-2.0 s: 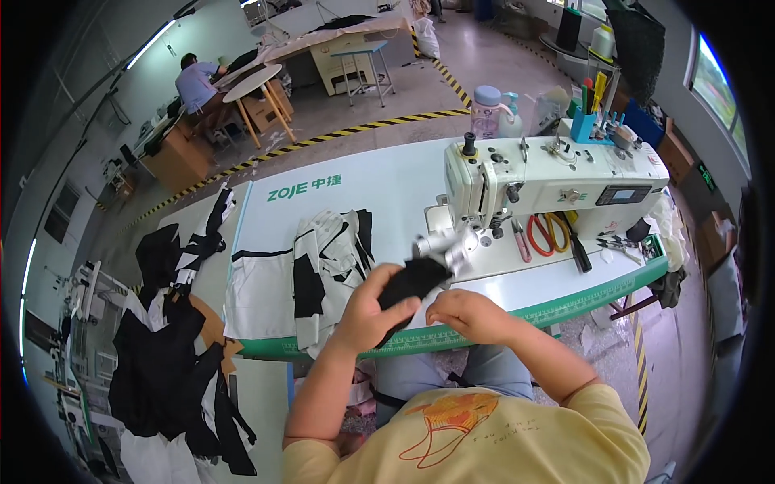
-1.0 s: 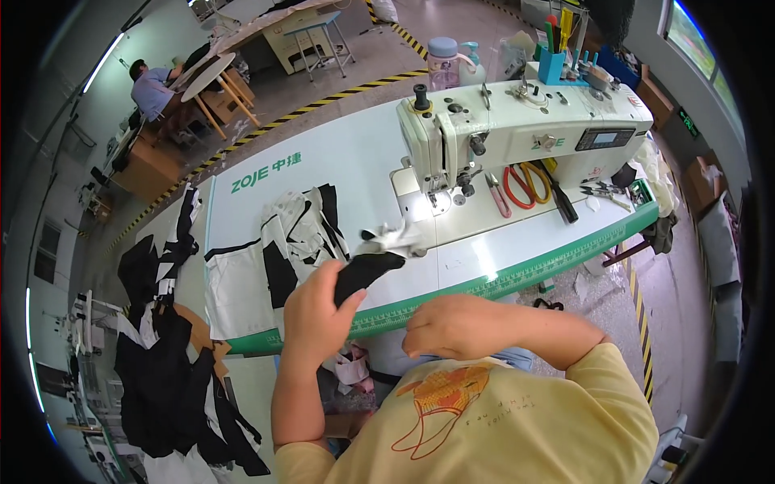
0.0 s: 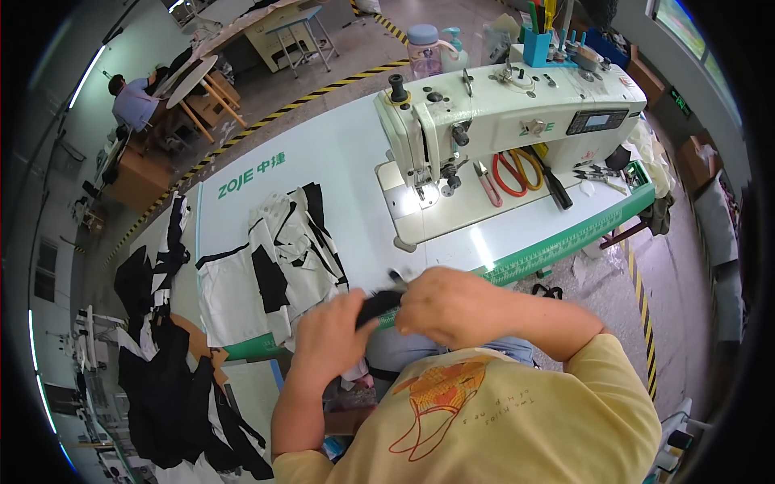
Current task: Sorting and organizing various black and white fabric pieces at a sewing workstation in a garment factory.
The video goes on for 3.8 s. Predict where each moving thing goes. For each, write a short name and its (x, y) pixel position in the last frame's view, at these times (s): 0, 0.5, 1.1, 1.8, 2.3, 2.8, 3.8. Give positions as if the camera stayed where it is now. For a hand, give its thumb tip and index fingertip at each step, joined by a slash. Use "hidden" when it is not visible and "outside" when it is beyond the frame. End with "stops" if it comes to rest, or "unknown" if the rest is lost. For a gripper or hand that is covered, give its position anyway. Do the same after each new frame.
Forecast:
rolled black and white fabric bundle: (381, 302) (354, 304) (382, 297) (403, 276) (346, 298) (320, 304) (215, 396)
pink thread snips: (487, 184) (487, 184) (487, 184) (487, 184) (484, 175) (423, 251) (475, 201)
left hand: (371, 324)/(359, 300) (360, 335)/(340, 295) (370, 314)/(361, 288) (397, 308)/(391, 278) (332, 325)/(375, 310) (318, 321)/(349, 303) (226, 396)/(236, 381)
right hand: (420, 330)/(408, 327) (424, 323)/(411, 321) (418, 289)/(411, 284) (420, 276)/(410, 267) (486, 199)/(489, 178) (437, 256)/(438, 242) (484, 202)/(481, 186)

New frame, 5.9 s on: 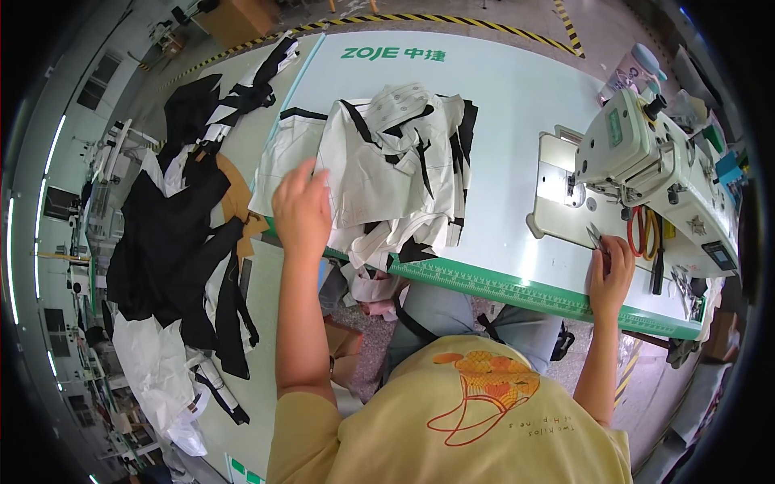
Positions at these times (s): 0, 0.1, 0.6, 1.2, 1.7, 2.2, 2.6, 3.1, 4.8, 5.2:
wide white pattern piece with black fabric: (369, 175) (380, 179) (281, 147) (288, 180) stops
long printed pattern strip on black fabric: (397, 106) (397, 106) (397, 106) (385, 108) (358, 92) (293, 99) (299, 110) (275, 80) (536, 271) (557, 251)
left hand: (328, 188)/(316, 161) (352, 212)/(337, 174) (283, 183)/(290, 175) (354, 148)/(344, 121) (345, 108)/(344, 109) (265, 102)/(277, 90) (268, 110)/(286, 98) (218, 77)/(237, 61) (509, 290)/(518, 268) (508, 310)/(513, 290)
right hand: (602, 253)/(609, 238) (602, 253)/(608, 238) (602, 252)/(609, 239) (603, 253)/(610, 240) (602, 253)/(609, 241) (602, 253)/(608, 240) (601, 253)/(608, 241) (600, 254)/(608, 241) (539, 267)/(528, 230) (607, 196)/(591, 181)

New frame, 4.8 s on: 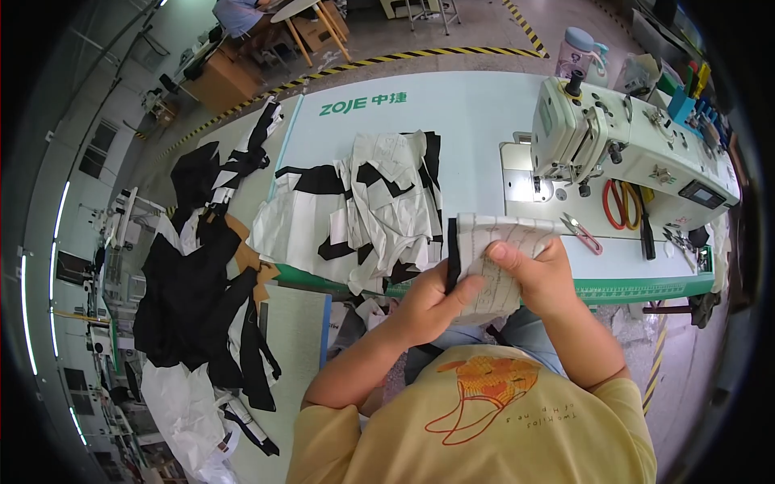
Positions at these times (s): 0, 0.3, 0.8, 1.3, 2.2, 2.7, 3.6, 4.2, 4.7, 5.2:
long printed pattern strip on black fabric: (496, 260) (519, 240) (486, 234) (479, 229) stops
crumpled white pattern piece with black fabric: (397, 218) (397, 218) (397, 218) (383, 193) (386, 197) (297, 186) (273, 192) (397, 178) stops
small narrow black and white fabric piece: hidden hidden hidden hidden hidden hidden (338, 261) (338, 261) (307, 247) (319, 261)
left hand: (478, 282)/(487, 264) (494, 306)/(498, 289) (449, 231)/(437, 219) (346, 189)/(328, 171) (360, 199)/(343, 195) (267, 204)/(255, 200) (221, 196)/(210, 191) (345, 224)/(343, 182) (313, 251)/(308, 249) (323, 264)/(316, 259)
right hand: (490, 253)/(481, 227) (540, 177)/(529, 170) (477, 227)/(481, 193) unknown

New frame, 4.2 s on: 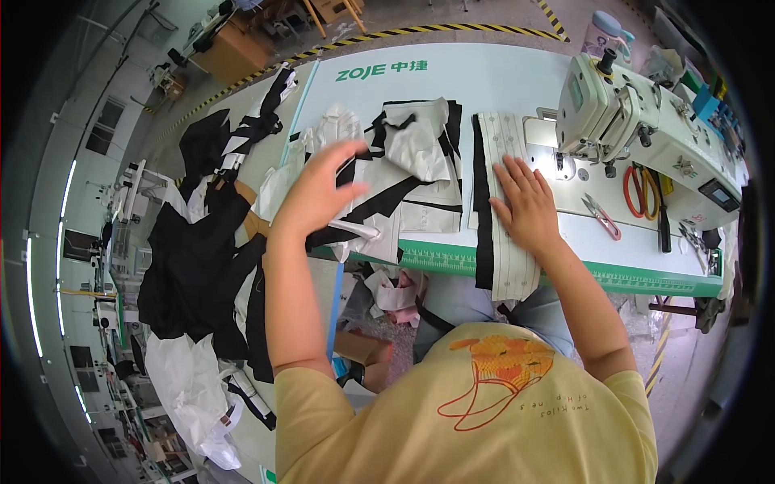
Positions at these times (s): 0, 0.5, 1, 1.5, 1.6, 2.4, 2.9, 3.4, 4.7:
small narrow black and white fabric piece: (355, 229) (320, 214) (333, 228) (497, 224) (516, 222) (655, 195) (653, 197) stops
broad printed pattern strip on black fabric: (338, 131) (338, 131) (338, 131) (338, 131) (338, 131) (326, 153) (332, 153) (329, 137) (353, 120)
left hand: (362, 189)/(361, 146) (325, 218)/(321, 216) (336, 231)/(329, 226) (494, 239)/(486, 215) (507, 252)/(504, 218) (282, 195)/(282, 187) (301, 190)/(302, 168) (303, 159)/(298, 162) (307, 142)/(322, 104)
right hand: (497, 198)/(502, 165) (497, 198)/(501, 164) (500, 197)/(503, 164) (506, 222)/(504, 221) (519, 218)/(519, 218) (659, 210)/(669, 199) (660, 213)/(671, 200) (649, 219)/(658, 202) (511, 270)/(522, 180)

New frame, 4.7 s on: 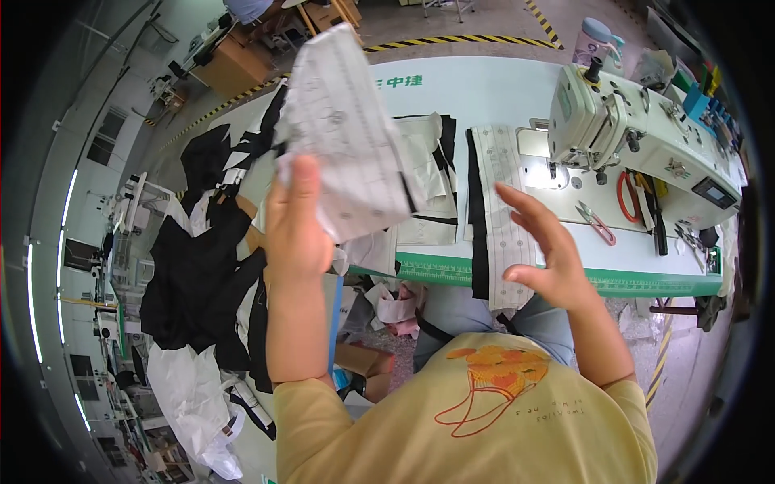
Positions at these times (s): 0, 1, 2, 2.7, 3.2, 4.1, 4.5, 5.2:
crumpled white pattern piece with black fabric: (423, 157) (423, 157) (423, 157) (423, 157) (423, 157) (419, 118) (425, 118) (425, 118)
broad printed pattern strip on black fabric: (345, 139) (513, 216) (500, 194) stops
black fabric panel with white paper backing: (312, 205) (312, 205) (322, 197) (271, 138) (312, 109) (306, 112) stops
left hand: (301, 162)/(315, 125) (374, 140)/(363, 124) (300, 186)/(289, 187) (232, 142)/(229, 146) (301, 114)/(282, 116) (407, 111)/(383, 77) (418, 191)/(412, 169) (276, 202)/(260, 192)
right hand: (502, 279)/(510, 191) (519, 249)/(543, 201) (520, 253)/(525, 218) unknown

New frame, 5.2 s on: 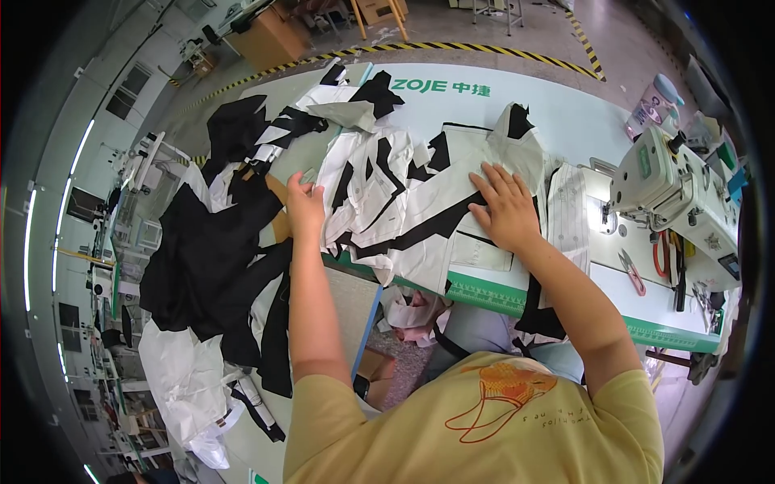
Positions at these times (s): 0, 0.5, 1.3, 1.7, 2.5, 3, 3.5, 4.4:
bunch of angular white patterns and black fabric: (373, 185) (378, 185) (387, 179) (370, 177) (388, 196) (292, 167) (525, 219) (564, 245)
left hand: (318, 187)/(302, 173) (373, 182)/(345, 168) (384, 195)/(374, 182) (363, 190)/(356, 176) (381, 211)/(374, 191) (296, 170)/(281, 153) (503, 220)/(475, 167) (400, 188)/(408, 190)

